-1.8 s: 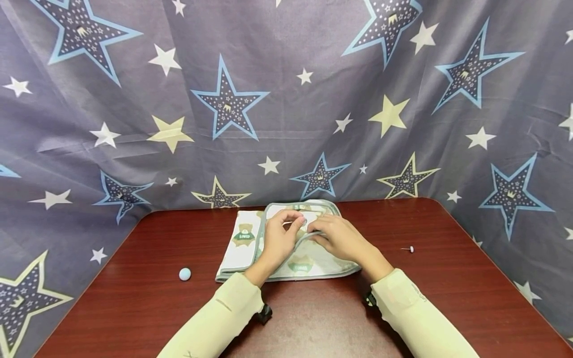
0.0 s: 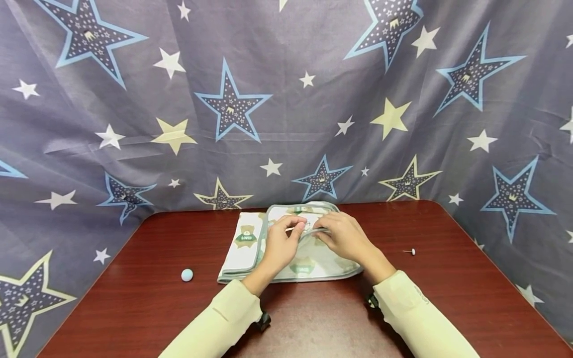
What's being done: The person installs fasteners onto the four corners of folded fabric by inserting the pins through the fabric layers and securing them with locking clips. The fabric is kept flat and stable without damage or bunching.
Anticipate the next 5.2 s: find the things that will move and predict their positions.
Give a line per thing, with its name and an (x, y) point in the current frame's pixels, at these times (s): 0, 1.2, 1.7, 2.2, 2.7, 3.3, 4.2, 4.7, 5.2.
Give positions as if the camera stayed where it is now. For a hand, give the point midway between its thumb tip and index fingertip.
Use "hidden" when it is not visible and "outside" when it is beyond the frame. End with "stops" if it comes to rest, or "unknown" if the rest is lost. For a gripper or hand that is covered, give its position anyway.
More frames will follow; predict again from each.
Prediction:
folded bear-print fabric: (290, 248) (293, 246) (292, 245) (292, 245) (290, 245) (290, 245) (290, 240) (290, 239) (288, 236)
small fastener pin: (411, 252) (411, 252) (411, 252) (411, 252) (411, 252) (407, 252) (395, 254) (382, 247) (367, 245)
left hand: (298, 221) (297, 233) (258, 218) (257, 225) (272, 225) (300, 260) (302, 273) (302, 268) (302, 257)
right hand: (307, 232) (336, 233) (367, 240) (391, 247) (400, 253) (400, 253) (390, 254) (379, 248) (362, 247)

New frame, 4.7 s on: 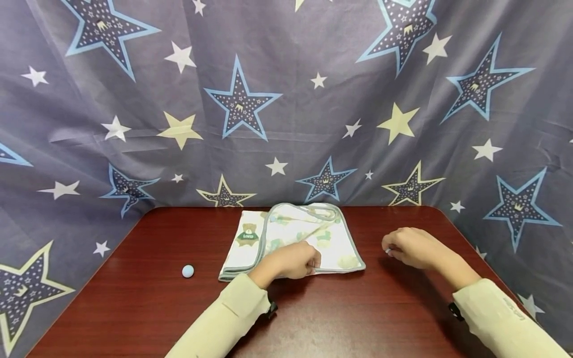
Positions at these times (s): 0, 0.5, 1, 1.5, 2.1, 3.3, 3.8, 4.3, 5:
folded bear-print fabric: (294, 240) (292, 236) (288, 233) (285, 233) stops
small fastener pin: (388, 251) (373, 248) (352, 248) (330, 248) (318, 250) hidden hidden hidden hidden
left hand: (305, 269) (305, 258) (302, 245) (298, 237) (298, 236) (300, 240) (300, 240) (300, 241) (280, 241)
right hand: (383, 252) (367, 250) (346, 245) (324, 249) (311, 252) (309, 234) (308, 232) (309, 234) (311, 237)

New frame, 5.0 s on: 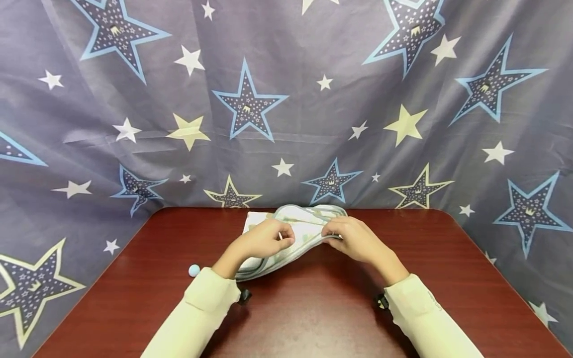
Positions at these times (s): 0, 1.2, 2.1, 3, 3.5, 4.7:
light blue round locking clip: (193, 271) hidden (199, 260) (228, 231) (266, 221) (311, 226)
left hand: (285, 242) (198, 268) (198, 260) (226, 230) (262, 219) (305, 224)

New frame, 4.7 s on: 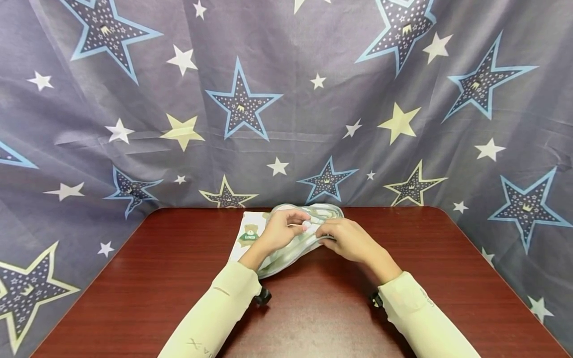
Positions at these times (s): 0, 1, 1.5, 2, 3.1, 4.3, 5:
folded bear-print fabric: (283, 242) (283, 241) (282, 240) (283, 240) (287, 237) (290, 243) (294, 247)
light blue round locking clip: (306, 225) (311, 227) (310, 226) (313, 228) (323, 255) (325, 268) (325, 267)
left hand: (301, 223) (305, 226) (303, 225) (304, 227) (295, 267) (296, 277) (282, 241)
right hand: (312, 240) (312, 237) (313, 234) (313, 234) (337, 250) (346, 278) (328, 250)

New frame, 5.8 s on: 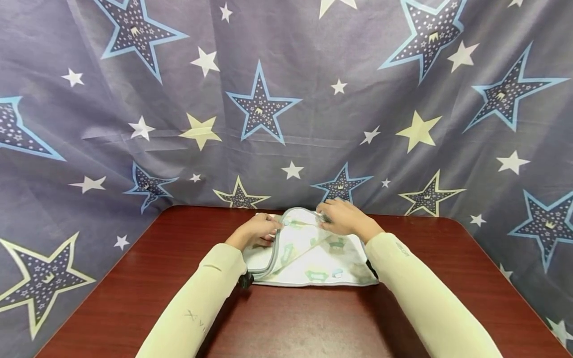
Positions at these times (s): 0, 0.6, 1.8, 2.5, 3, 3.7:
left hand: (274, 225) (283, 223) (290, 219) (313, 231) (323, 255) (328, 269)
right hand: (310, 218) (302, 213) (310, 215) (338, 220) (351, 238) (360, 258)

